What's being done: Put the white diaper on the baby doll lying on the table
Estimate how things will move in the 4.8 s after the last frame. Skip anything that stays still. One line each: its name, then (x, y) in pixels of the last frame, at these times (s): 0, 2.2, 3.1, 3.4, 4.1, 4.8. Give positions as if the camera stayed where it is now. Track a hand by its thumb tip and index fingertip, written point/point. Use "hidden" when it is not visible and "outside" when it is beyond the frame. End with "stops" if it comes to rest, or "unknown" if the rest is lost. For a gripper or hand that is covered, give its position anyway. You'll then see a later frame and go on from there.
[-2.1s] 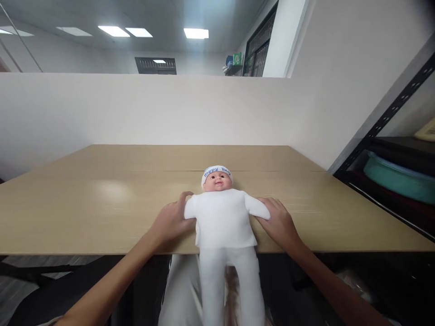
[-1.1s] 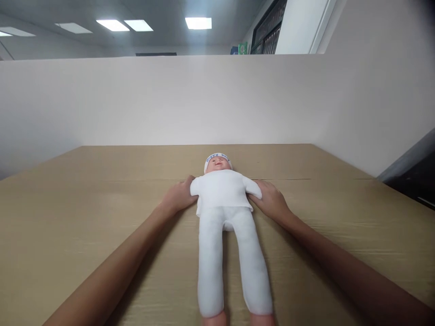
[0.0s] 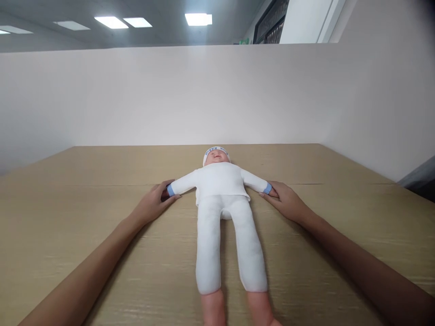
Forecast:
baby doll in white outfit: (222, 192) (227, 200) (227, 200) (227, 200) (226, 197) (221, 195)

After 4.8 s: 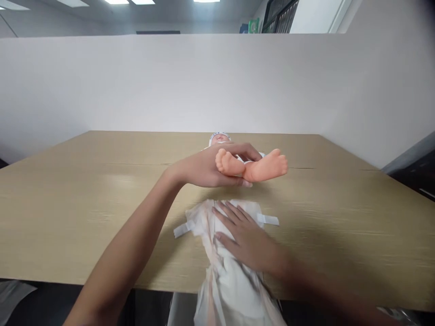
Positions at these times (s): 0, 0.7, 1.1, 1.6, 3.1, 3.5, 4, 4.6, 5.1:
baby doll in white outfit: (228, 161) (221, 158) (230, 169) (225, 170) (225, 165) stops
white diaper with orange print: (228, 258) (230, 235) (232, 218) (232, 218) (228, 201) (228, 174) (224, 171) (224, 170) (226, 178)
left hand: (249, 185)/(261, 170) (246, 185)/(261, 171) (244, 211)/(257, 197) (196, 230)/(213, 212) (209, 205)/(209, 204) (214, 156)/(210, 165) (215, 152)/(205, 164) (214, 152)/(206, 164) (215, 159)/(210, 170)

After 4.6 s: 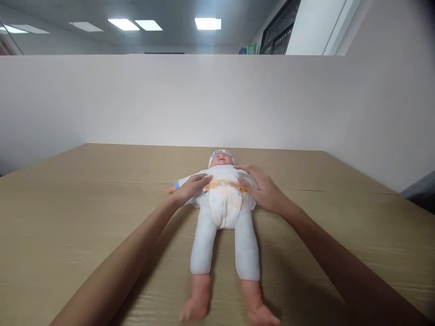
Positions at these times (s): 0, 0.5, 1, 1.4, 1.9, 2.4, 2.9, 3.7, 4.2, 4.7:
white diaper with orange print: (226, 204) (229, 218) (229, 215) (232, 219) (233, 220) (227, 218) (229, 218) (234, 218) (237, 218) (241, 215)
left hand: (215, 176)/(205, 188) (215, 185)/(210, 196) (216, 177)/(217, 178) (262, 210)/(254, 202) (260, 213)/(252, 196) (256, 215)/(251, 197) (261, 215)/(251, 194) (255, 210)/(250, 198) (256, 210)/(253, 194) (259, 213)/(254, 192)
right hand: (239, 180)/(234, 171) (237, 196)/(226, 182) (266, 207)/(271, 209) (260, 208)/(268, 209) (269, 207)/(278, 216) (247, 191)/(255, 204) (255, 191)/(256, 203) (250, 193)/(252, 204) (252, 202)/(244, 196) (256, 215)/(243, 196)

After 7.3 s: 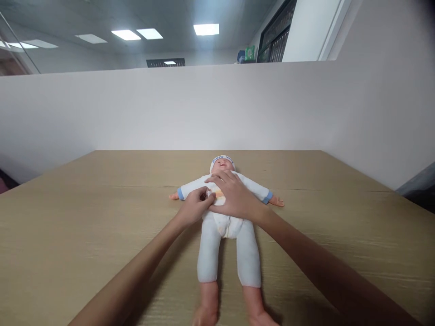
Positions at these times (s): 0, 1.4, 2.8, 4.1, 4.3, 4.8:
left hand: (217, 194)/(206, 202) (222, 248)/(218, 249) (220, 226)/(212, 217) (219, 225)/(213, 224) (221, 226)/(216, 228) (220, 225)/(211, 234)
right hand: (211, 204)/(207, 186) (246, 257)/(242, 258) (240, 233)/(246, 223) (240, 234)/(239, 228) stops

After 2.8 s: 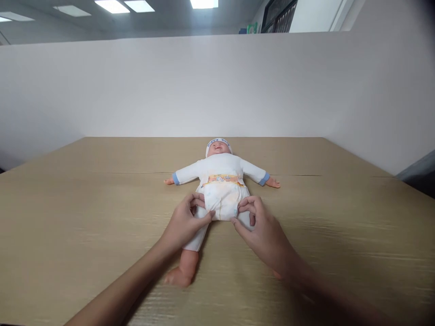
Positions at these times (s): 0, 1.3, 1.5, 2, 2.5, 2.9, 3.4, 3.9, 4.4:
left hand: (214, 211)/(206, 202) (213, 210)/(207, 210) (216, 212)/(211, 213) (215, 210)/(205, 220) (216, 210)/(200, 202) (212, 205)/(197, 198) (214, 207)/(211, 209) (213, 204)/(213, 199) (213, 204)/(206, 207)
right hand: (235, 218)/(241, 208) (235, 219)/(234, 213) (234, 221)/(233, 214) (234, 219)/(233, 213) (234, 218)/(236, 217) (229, 223)/(228, 216) (228, 216)/(233, 220) (232, 211)/(238, 218) (235, 209)/(240, 213)

